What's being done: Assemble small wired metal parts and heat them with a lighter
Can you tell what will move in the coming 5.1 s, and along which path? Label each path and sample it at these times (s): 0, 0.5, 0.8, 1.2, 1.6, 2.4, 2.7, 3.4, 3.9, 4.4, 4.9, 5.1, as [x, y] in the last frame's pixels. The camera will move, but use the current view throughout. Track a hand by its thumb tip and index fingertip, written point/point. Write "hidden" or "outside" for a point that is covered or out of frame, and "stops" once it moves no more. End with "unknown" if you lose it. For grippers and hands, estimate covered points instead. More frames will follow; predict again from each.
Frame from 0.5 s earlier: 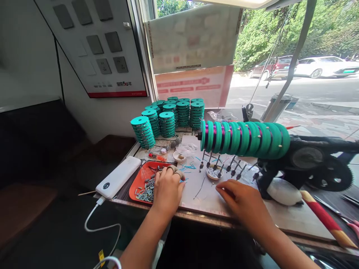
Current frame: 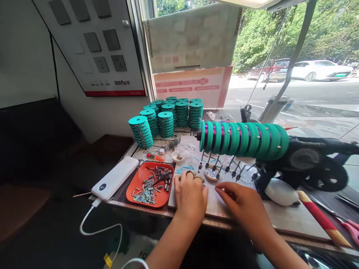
thin wire with small metal part: hidden [214, 202] [204, 200] [204, 203] [204, 217] [205, 252] [205, 267] [203, 266] [200, 263] [198, 268] outside [200, 265]
small blue sleeve: hidden hidden hidden hidden hidden [201, 250] [202, 253] [203, 261] [204, 266] outside outside hidden
left hand: [205, 186]/[203, 184] [211, 193]/[210, 194] [204, 194]/[193, 187] [203, 205]/[195, 190] [181, 182]/[183, 182] [207, 257]/[197, 242] [206, 267]/[202, 267] [202, 262]/[204, 268] [202, 268]/[197, 261] [195, 261]/[194, 256] [199, 267]/[195, 263] [197, 262]/[198, 264]
right hand: [218, 188]/[214, 190] [221, 199]/[218, 205] [208, 203]/[204, 204] [214, 205]/[205, 211] [219, 198]/[218, 205] [212, 248]/[209, 254] [208, 266]/outside [205, 264]/outside outside outside outside [207, 264]/outside

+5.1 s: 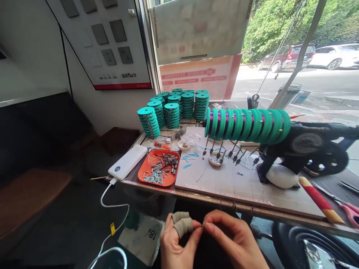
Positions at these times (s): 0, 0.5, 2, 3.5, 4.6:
red lighter: [163, 146] [163, 146] [163, 146] [128, 233] [126, 218]
thin wire with small metal part: [202, 226] [202, 226] [162, 210] [115, 236] [110, 233]
left hand: [199, 224]/[200, 226] [202, 225]/[202, 227] [162, 211]/[159, 210] [110, 242]/[107, 225] [106, 237]/[106, 223]
right hand: [208, 224]/[207, 232] [205, 223]/[204, 232] [183, 180]/[184, 181] [121, 219]/[126, 237] [113, 222]/[115, 233]

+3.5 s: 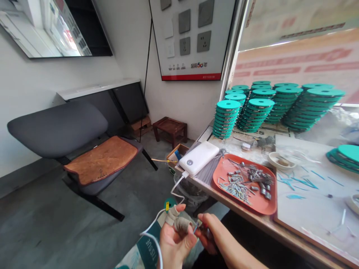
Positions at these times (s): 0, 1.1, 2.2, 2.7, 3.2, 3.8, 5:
red lighter: [205, 231] [208, 215] [215, 222] [211, 226] [205, 230] [205, 229] [232, 147]
thin wire with small metal part: [195, 228] [192, 222] [199, 228] [199, 229] [198, 228] [199, 227] outside
left hand: [194, 233]/[182, 208] [192, 227]/[183, 207] [203, 231]/[201, 233] [200, 227]/[198, 229] [198, 225]/[197, 232] [199, 225]/[198, 231] outside
right hand: [199, 212]/[204, 235] [200, 214]/[193, 224] [198, 229]/[200, 230] [205, 205]/[205, 228] [199, 209]/[205, 227] [201, 209]/[205, 232] outside

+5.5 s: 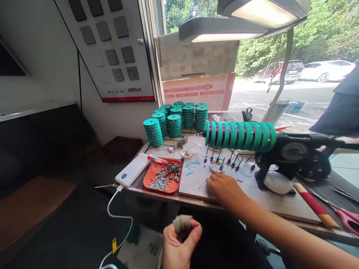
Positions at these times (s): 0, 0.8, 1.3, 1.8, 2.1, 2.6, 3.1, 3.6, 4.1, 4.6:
thin wire with small metal part: [201, 226] [206, 238] [206, 239] [203, 243] [205, 236] [204, 237] [205, 238] [206, 241] stops
left hand: [201, 227]/[198, 228] [206, 237]/[206, 242] [206, 239]/[201, 234] [205, 236]/[200, 235] [202, 237]/[203, 238] [202, 238]/[202, 238] [201, 238]/[202, 239] [201, 243]/[205, 247] [201, 242]/[206, 248] [205, 243]/[205, 242]
right hand: [214, 185]/[209, 190] [209, 238]/[206, 244] [211, 238]/[207, 243] [214, 250]/[209, 251] [207, 234]/[206, 244] [206, 235]/[205, 244] [206, 236]/[205, 245] [206, 240]/[207, 250] [208, 241]/[207, 251] [208, 237]/[210, 247]

